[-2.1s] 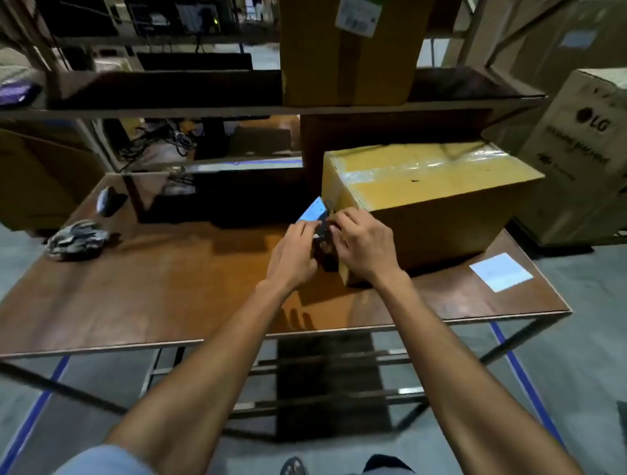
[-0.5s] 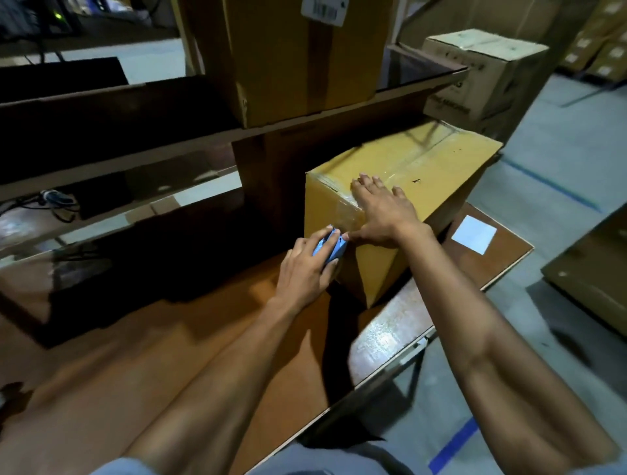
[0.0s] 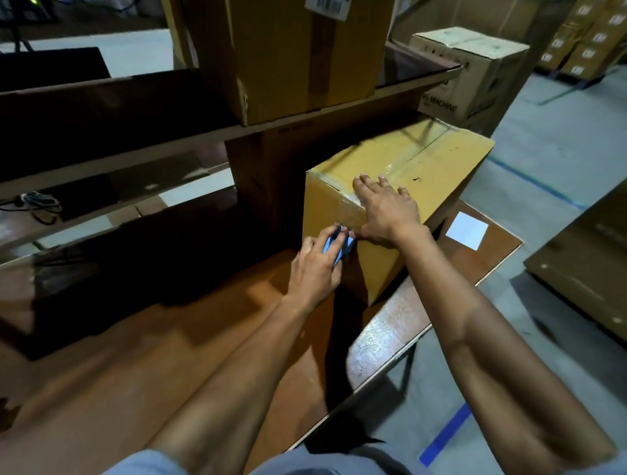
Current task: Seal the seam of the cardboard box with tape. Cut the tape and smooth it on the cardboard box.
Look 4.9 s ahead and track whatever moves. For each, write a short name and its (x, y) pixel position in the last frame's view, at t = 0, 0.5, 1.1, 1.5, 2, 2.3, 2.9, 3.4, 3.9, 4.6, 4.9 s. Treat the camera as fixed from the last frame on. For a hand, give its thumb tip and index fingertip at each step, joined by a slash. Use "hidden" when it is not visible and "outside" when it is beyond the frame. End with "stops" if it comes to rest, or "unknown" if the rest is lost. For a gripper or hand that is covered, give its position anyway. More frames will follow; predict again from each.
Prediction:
blue tape dispenser with clear tape roll: (337, 253) (337, 254) (337, 252) (342, 251) (342, 253) (336, 270) (328, 263) (298, 309) (293, 316) (270, 289) (270, 291)
left hand: (336, 264)/(340, 229) (333, 268)/(339, 234) (334, 264)/(337, 237) (334, 263)/(340, 233) (336, 259)/(339, 234) (337, 259)/(341, 236) (326, 268)/(323, 241) (298, 278)/(299, 269) (294, 291)/(301, 296) (248, 244)/(260, 254) (275, 224)/(283, 229)
right hand: (349, 233)/(357, 173) (343, 236)/(359, 174) (344, 236)/(358, 174) (347, 236)/(358, 174) (346, 234)/(358, 175) (346, 236)/(358, 174) (344, 238)/(350, 169) (329, 295)/(304, 255) (311, 312)/(300, 286) (277, 314)/(294, 297) (293, 257)/(300, 261)

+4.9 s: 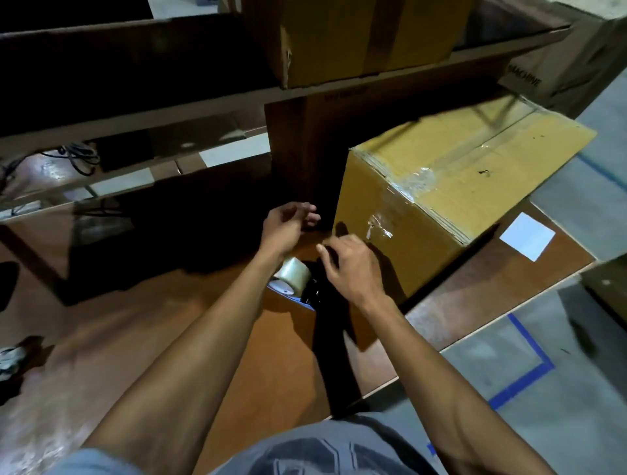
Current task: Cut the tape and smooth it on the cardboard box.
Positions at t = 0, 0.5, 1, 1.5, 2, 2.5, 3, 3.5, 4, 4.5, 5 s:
left hand: (305, 205)/(313, 212) (390, 219)/(369, 179) (412, 255)/(389, 215) (410, 232)/(389, 191) (394, 255)/(377, 216) (394, 264)/(383, 225) (407, 251)/(388, 213) (415, 232)/(394, 190) (385, 226)/(383, 192) (391, 185)/(396, 169) (385, 213)/(397, 166)
right hand: (320, 246)/(327, 250) (407, 184)/(410, 160) (411, 190)/(405, 170) (410, 190)/(409, 168) (413, 187)/(408, 169) (421, 184)/(418, 175) (422, 187)/(426, 175) (420, 186)/(427, 171) (410, 191)/(424, 169) (400, 199)/(424, 177) (389, 234)/(424, 177)

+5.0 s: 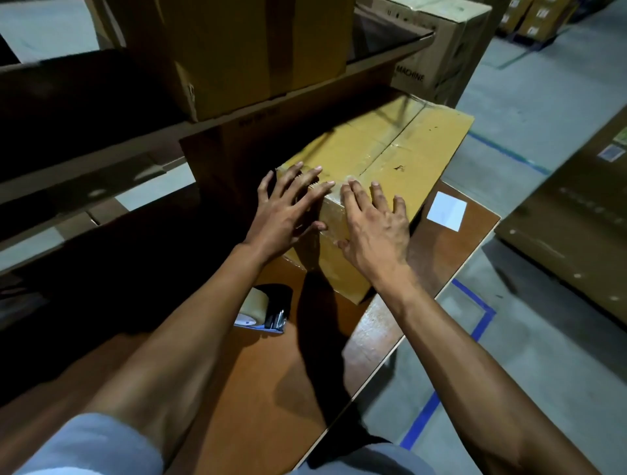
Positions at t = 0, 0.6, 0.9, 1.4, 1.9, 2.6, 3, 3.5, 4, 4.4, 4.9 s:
left hand: (325, 222)/(325, 177) (329, 214)/(323, 181) (327, 230)/(325, 179) (328, 208)/(325, 183) (323, 235)/(328, 179) (299, 240)/(323, 176) (337, 228)/(334, 181) (345, 263)/(320, 226) (350, 255)/(319, 222) (344, 221)/(310, 192) (350, 227)/(320, 201)
right hand: (334, 241)/(351, 183) (334, 209)/(352, 183) (329, 233)/(352, 184) (336, 205)/(351, 184) (329, 242)/(352, 185) (333, 238)/(351, 187) (335, 212)/(342, 177) (348, 197)/(347, 175) (368, 187)/(343, 178) (342, 176)/(331, 183) (367, 201)/(365, 175)

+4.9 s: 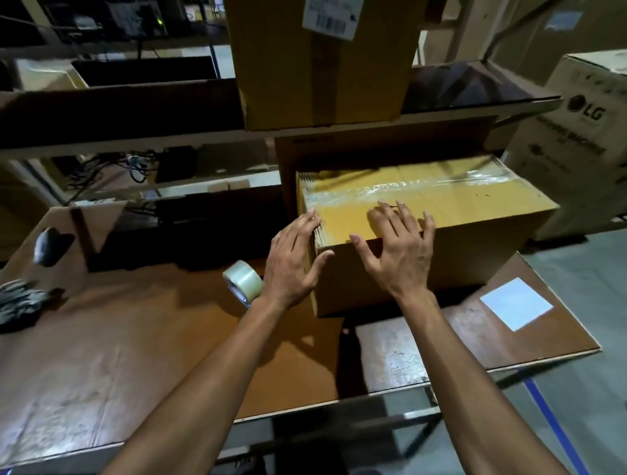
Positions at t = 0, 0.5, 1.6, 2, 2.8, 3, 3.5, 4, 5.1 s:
blue tape dispenser with clear tape roll: (244, 285) (244, 285) (247, 287) (254, 289) (258, 290) (256, 291) (252, 289) (258, 291) (259, 293)
left hand: (329, 249)/(316, 218) (312, 244)/(301, 209) (251, 282)/(247, 262) (255, 283)/(247, 266) (259, 285)/(252, 269) (262, 292)/(254, 265) (260, 305)/(257, 266) (265, 307)/(261, 267) (267, 305)/(262, 266)
right hand: (355, 233)/(374, 212) (344, 231)/(359, 212) (273, 307)/(281, 305) (277, 314)/(283, 310) (280, 310)/(284, 313) (273, 316)/(274, 316) (269, 310)/(270, 315) (280, 317)/(281, 320) (282, 324)/(279, 324)

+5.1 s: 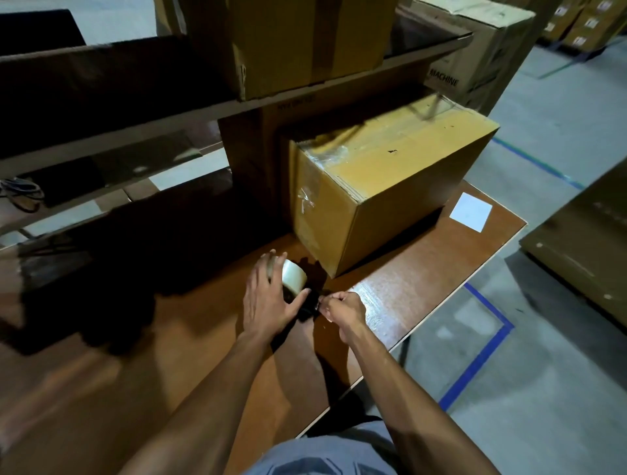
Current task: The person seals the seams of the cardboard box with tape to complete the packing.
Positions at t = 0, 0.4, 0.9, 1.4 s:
blue tape dispenser with clear tape roll: (293, 282) (290, 277) (295, 264) (293, 263)
left hand: (307, 290)/(282, 255) (300, 281)/(278, 250) (299, 269)/(288, 230) (294, 265)/(275, 230)

